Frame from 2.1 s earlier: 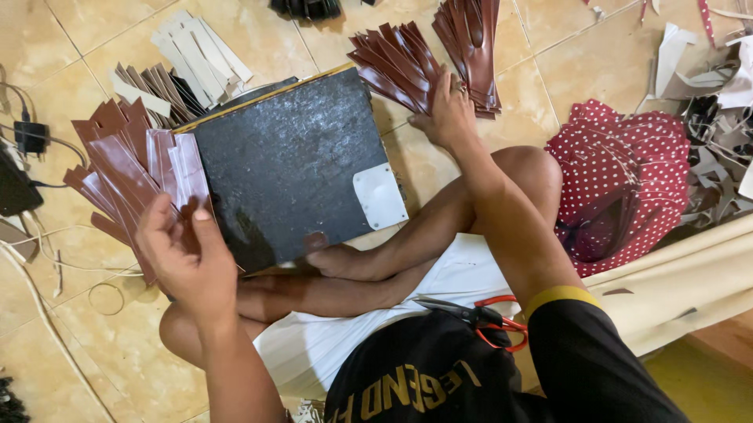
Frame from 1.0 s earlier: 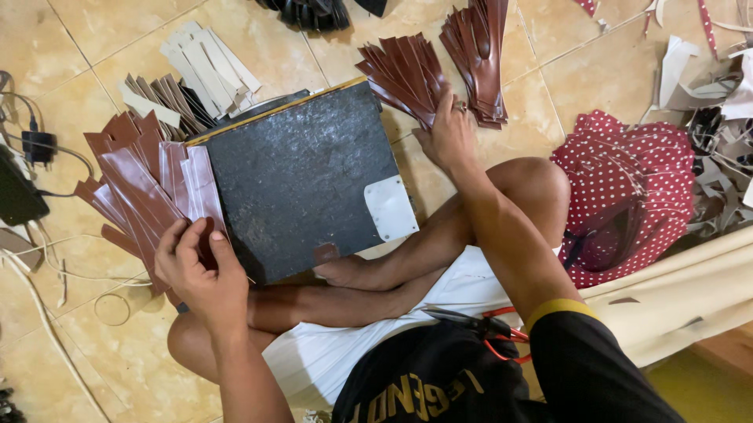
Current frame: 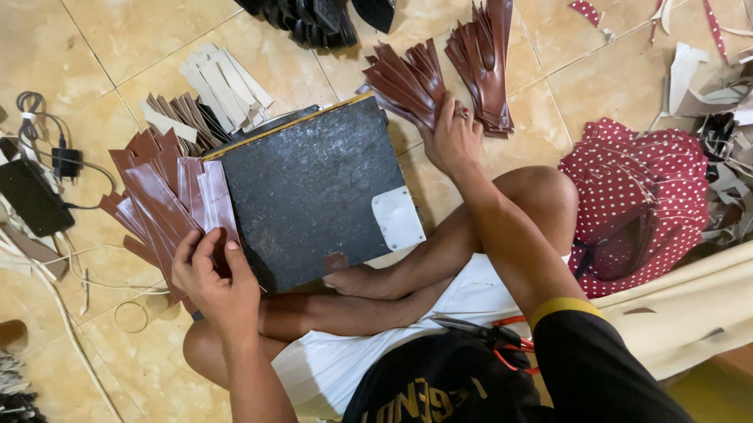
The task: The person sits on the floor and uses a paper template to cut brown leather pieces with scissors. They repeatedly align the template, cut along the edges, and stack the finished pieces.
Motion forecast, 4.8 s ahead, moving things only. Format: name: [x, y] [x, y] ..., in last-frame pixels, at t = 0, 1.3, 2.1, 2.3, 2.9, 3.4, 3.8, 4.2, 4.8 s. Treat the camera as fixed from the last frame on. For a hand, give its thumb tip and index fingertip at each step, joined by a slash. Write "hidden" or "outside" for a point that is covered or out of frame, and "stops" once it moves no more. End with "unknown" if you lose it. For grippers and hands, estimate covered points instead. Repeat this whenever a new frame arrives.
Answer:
bundle of glossy brown leather straps: [412, 87] [423, 112] stops
Y-shaped brown leather piece with cream backing: hidden [224, 260] [261, 269] [146, 310] outside [298, 286] [359, 255] [334, 248] [333, 244]
Y-shaped brown leather piece with cream backing: hidden [255, 223] [340, 244] [336, 237] [211, 202] [184, 237] stops
left hand: [233, 243]/[217, 231] [208, 256]/[183, 229] [257, 276]/[220, 251] [124, 322]/[91, 309] outside [263, 294]/[226, 253] [327, 235]/[316, 213] [396, 229]/[391, 211] [398, 235]/[403, 219]
right hand: [420, 128]/[456, 91] [379, 240]/[371, 211] [314, 273]/[303, 249] [330, 242]/[327, 226] [170, 239]/[158, 202] [335, 269]/[325, 262] [387, 218]/[386, 199] [415, 215]/[409, 204] [432, 218]/[415, 211]

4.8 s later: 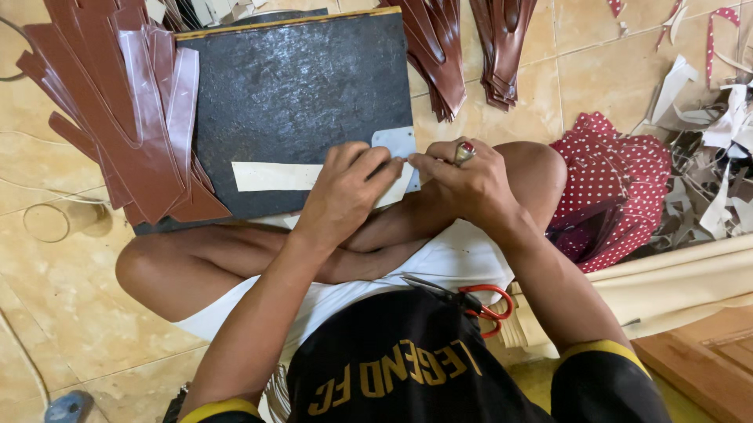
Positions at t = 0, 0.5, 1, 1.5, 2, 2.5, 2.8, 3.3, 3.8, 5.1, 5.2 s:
Y-shaped brown leather piece with cream backing: [318, 183] [324, 204] [407, 199] [425, 182] [417, 181] [412, 179] [415, 176] [574, 137] [326, 181] [312, 191] [315, 189]
left hand: [390, 182]/[399, 165] [407, 178]/[413, 163] [410, 182]/[409, 172] [409, 179]/[410, 166] [412, 178]/[412, 166] [422, 181]/[414, 177] [421, 195]/[427, 176] [445, 218]/[449, 187] [295, 186]/[297, 152] [412, 178]/[413, 163] [414, 181]/[413, 164]
right hand: [429, 170]/[413, 158] [423, 142]/[420, 154] [427, 135]/[425, 147] [418, 125]/[422, 137] [412, 131]/[417, 139] [418, 136]/[429, 139] [427, 142]/[441, 135] [624, 170]/[620, 168] [433, 177]/[435, 155] [427, 145]/[427, 154] [430, 143]/[428, 155]

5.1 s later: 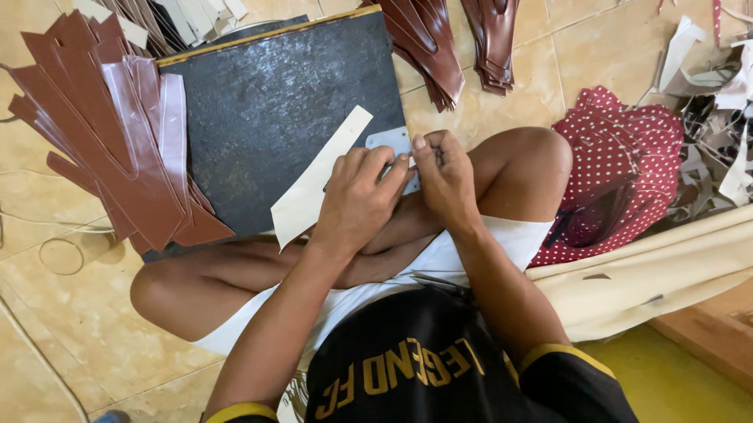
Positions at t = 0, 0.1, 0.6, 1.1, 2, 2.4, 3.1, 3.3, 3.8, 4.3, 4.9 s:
Y-shaped brown leather piece with cream backing: [308, 197] [310, 195] [378, 144] [401, 139] [404, 157] [403, 156] [405, 172] [408, 168] [410, 170] [408, 145] [421, 133]
left hand: [405, 177]/[405, 162] [407, 180]/[405, 163] [411, 184]/[407, 168] [417, 183]/[423, 164] [401, 184]/[388, 151] [402, 180]/[388, 146] [392, 175]/[388, 150] [393, 160]/[400, 136] [386, 184]/[384, 169] [376, 188]/[390, 172] [405, 183]/[408, 172]
right hand: [420, 141]/[421, 150] [423, 139]/[423, 151] [426, 130]/[426, 146] [431, 123]/[435, 133] [407, 141]/[415, 131] [405, 157]/[415, 127] [416, 185]/[405, 160] [425, 168]/[416, 143] [424, 151]/[423, 139] [420, 180]/[403, 166] [422, 150]/[417, 147]

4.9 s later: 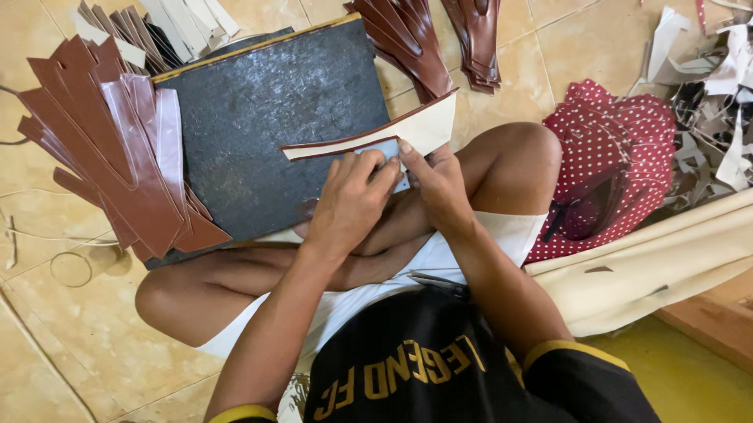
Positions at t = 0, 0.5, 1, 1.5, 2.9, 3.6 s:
Y-shaped brown leather piece with cream backing: [406, 132] [415, 122] [414, 116] [514, 147] [284, 197] [375, 202]
left hand: [392, 181]/[394, 170] [399, 184]/[395, 172] [409, 177]/[399, 174] [438, 217]/[405, 157] [377, 174]/[377, 165] [391, 172]/[386, 160]
right hand: [409, 148]/[404, 146] [410, 134]/[406, 142] [411, 120]/[405, 124] [527, 142]/[523, 128] [406, 164]/[391, 153] [407, 127]/[408, 145]

